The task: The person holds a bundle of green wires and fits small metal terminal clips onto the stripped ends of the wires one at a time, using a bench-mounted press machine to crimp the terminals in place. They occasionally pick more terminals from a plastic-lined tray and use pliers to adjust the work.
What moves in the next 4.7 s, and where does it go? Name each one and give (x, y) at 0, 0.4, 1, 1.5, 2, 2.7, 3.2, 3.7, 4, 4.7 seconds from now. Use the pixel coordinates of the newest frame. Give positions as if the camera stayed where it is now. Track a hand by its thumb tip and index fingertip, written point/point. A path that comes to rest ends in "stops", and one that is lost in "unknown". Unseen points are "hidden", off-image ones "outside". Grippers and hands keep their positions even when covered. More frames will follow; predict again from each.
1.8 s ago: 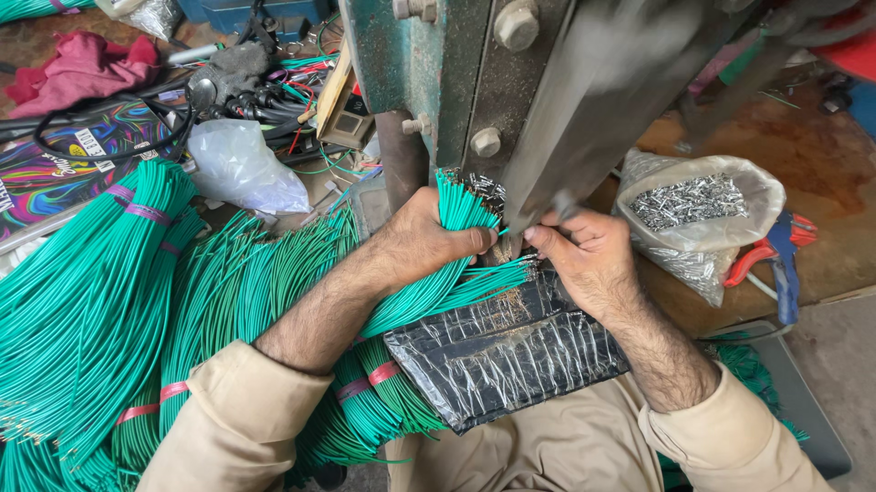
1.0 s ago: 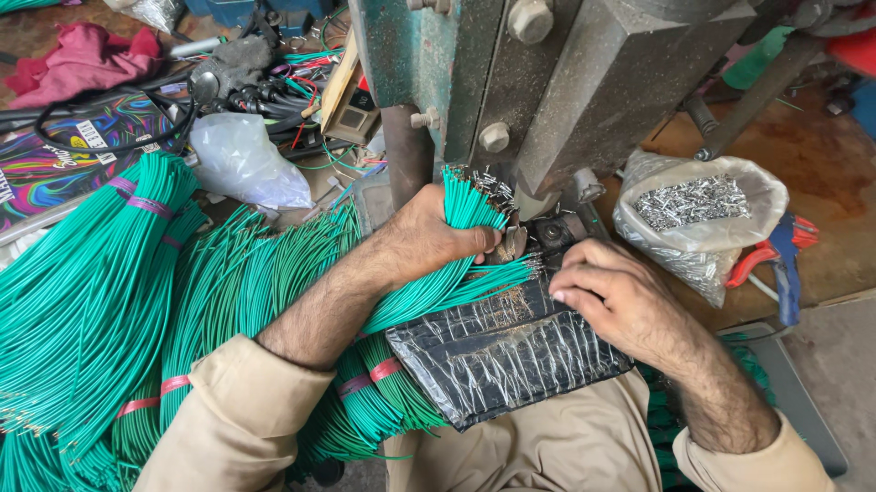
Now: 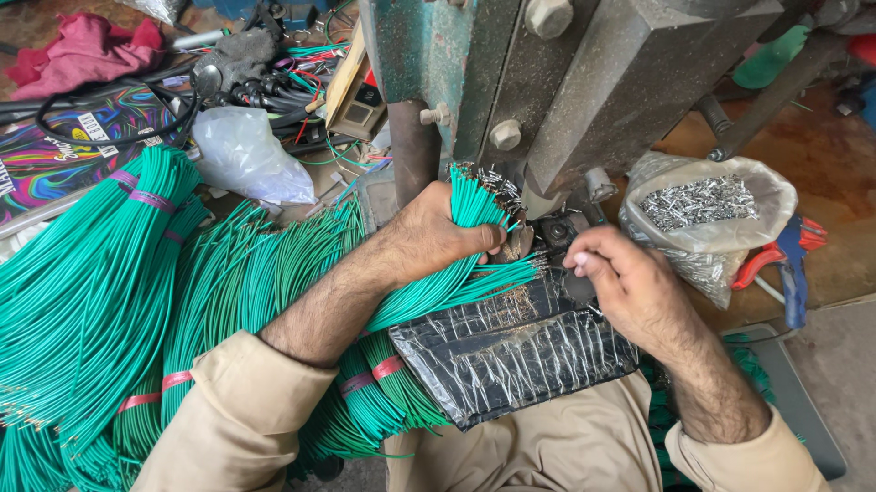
small metal terminal clip: (571, 260) (532, 224) (527, 226) hidden hidden hidden hidden hidden hidden hidden
small metal terminal clip: hidden hidden hidden hidden (574, 240) (528, 228) (551, 254) hidden hidden hidden
small metal terminal clip: hidden hidden hidden hidden hidden hidden hidden hidden (572, 290) (528, 223)
right hand: (583, 257)/(576, 253) (543, 228)/(539, 221) (537, 229)/(533, 220) (590, 312)/(580, 296) (582, 242)/(575, 235) (540, 229)/(536, 224) (580, 263)/(569, 251) (581, 289)/(585, 277) (583, 292)/(577, 278) (539, 227)/(538, 223)

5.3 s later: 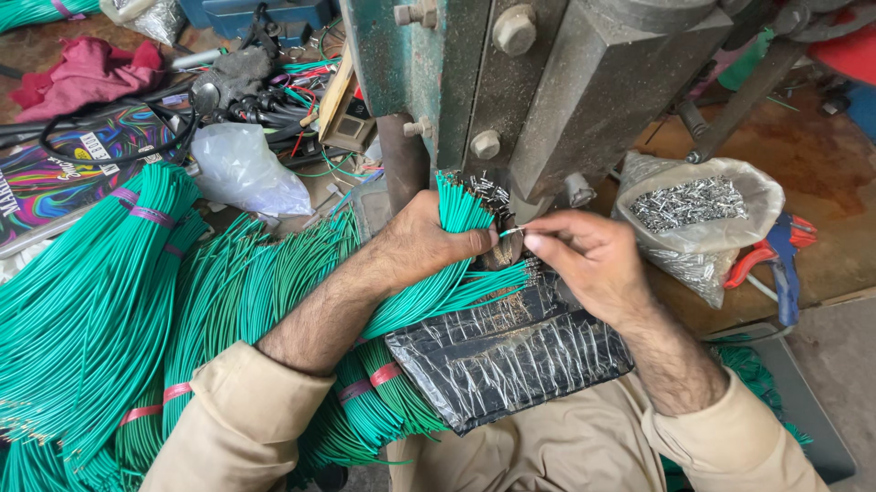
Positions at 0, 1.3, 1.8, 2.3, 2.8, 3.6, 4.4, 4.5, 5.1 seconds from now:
small metal terminal clip: hidden (520, 229) (536, 249) hidden hidden hidden hidden hidden hidden
small metal terminal clip: hidden hidden hidden (558, 242) (520, 228) (518, 229) hidden hidden hidden
right hand: (537, 244)/(529, 232) (532, 234)/(530, 229) (562, 271)/(555, 261) (571, 242)/(558, 236) (532, 232)/(530, 229) (529, 231)/(525, 226) (677, 211)/(668, 203) (696, 193)/(686, 185) (602, 282)/(586, 274)

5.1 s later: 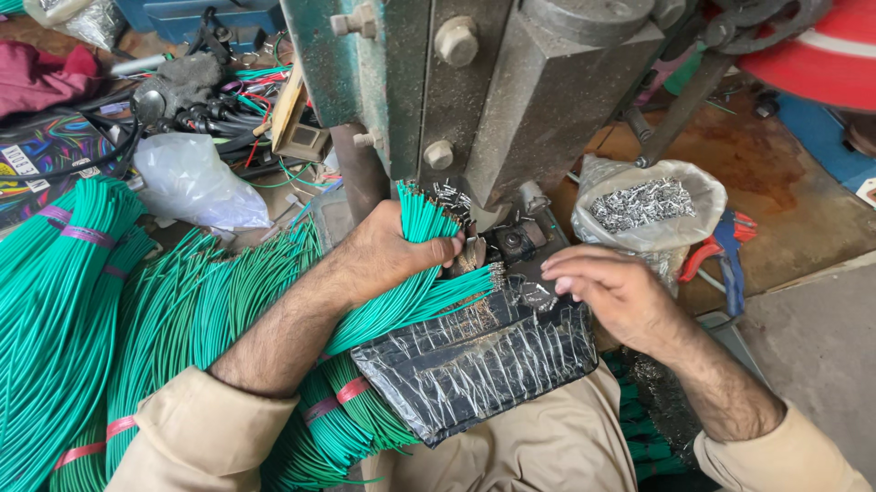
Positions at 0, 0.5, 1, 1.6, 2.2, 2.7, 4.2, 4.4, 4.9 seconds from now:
small metal terminal clip: hidden (536, 280) (486, 235) (483, 238) hidden hidden hidden hidden hidden
small metal terminal clip: hidden hidden hidden hidden (527, 279) (489, 234) hidden hidden hidden
small metal terminal clip: hidden hidden hidden hidden hidden hidden hidden (526, 246) (482, 237)
right hand: (564, 282)/(548, 275) (549, 285)/(545, 273) (505, 238)/(502, 229) (494, 238)/(491, 237) (536, 278)/(532, 269) (504, 237)/(499, 228) (546, 275)/(540, 260) (537, 250)/(531, 241) (494, 241)/(490, 237)

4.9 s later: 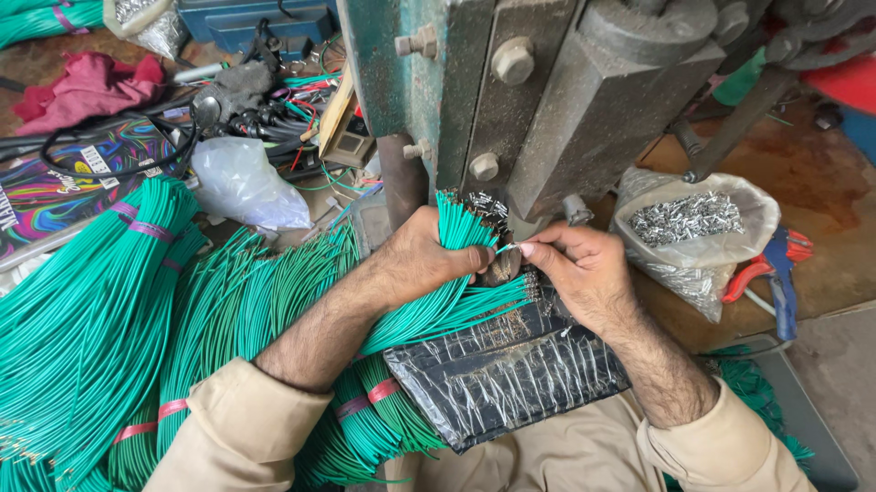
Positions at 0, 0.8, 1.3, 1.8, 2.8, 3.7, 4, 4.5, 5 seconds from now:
small metal terminal clip: (516, 246) (536, 264) hidden hidden hidden hidden hidden hidden hidden
small metal terminal clip: hidden hidden (542, 242) (516, 244) hidden hidden hidden hidden hidden
small metal terminal clip: hidden hidden hidden hidden (559, 279) (515, 246) (532, 265) hidden hidden
small metal terminal clip: hidden hidden hidden hidden hidden hidden hidden (569, 267) (519, 246)
right hand: (528, 250)/(524, 246) (560, 276)/(552, 265) (561, 249)/(552, 243) (529, 251)/(525, 246) (563, 275)/(556, 269) (527, 247)/(525, 244) (555, 268)/(547, 252) (574, 271)/(566, 262) (530, 250)/(527, 244)

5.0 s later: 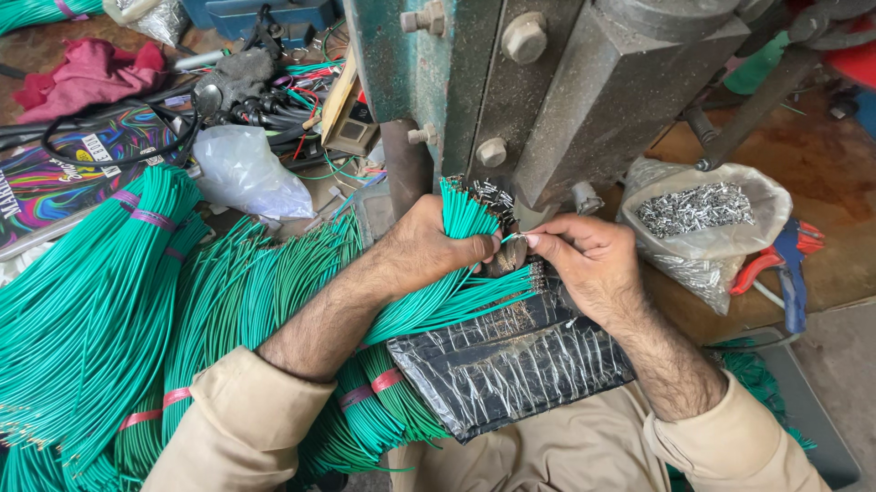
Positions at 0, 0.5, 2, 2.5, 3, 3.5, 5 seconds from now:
small metal terminal clip: hidden hidden hidden hidden (567, 242) (524, 236) hidden
right hand: (535, 240)/(532, 235) (534, 241)/(529, 233) (535, 238)/(532, 235) (598, 292)/(589, 278) (581, 243)/(572, 236) (535, 241)/(531, 237) (669, 225)/(663, 213)

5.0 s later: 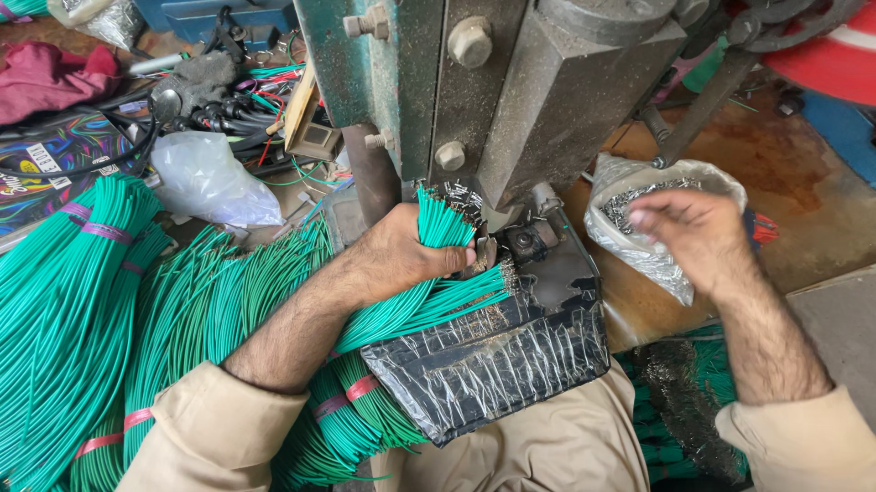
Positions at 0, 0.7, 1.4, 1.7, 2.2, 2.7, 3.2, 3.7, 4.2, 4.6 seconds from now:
small metal terminal clip: hidden (561, 248) (494, 236) (494, 237) hidden hidden hidden hidden hidden hidden
small metal terminal clip: hidden hidden hidden hidden hidden (555, 267) (501, 234) (493, 236) (494, 234) (505, 253)
right hand: (634, 220)/(628, 209) (564, 253)/(566, 240) (506, 241)/(501, 236) (505, 240)/(501, 235) (548, 270)/(542, 258) (553, 271)/(562, 270) (513, 236)/(506, 231) (504, 238)/(499, 238) (503, 239)/(500, 236) (525, 255)/(519, 244)

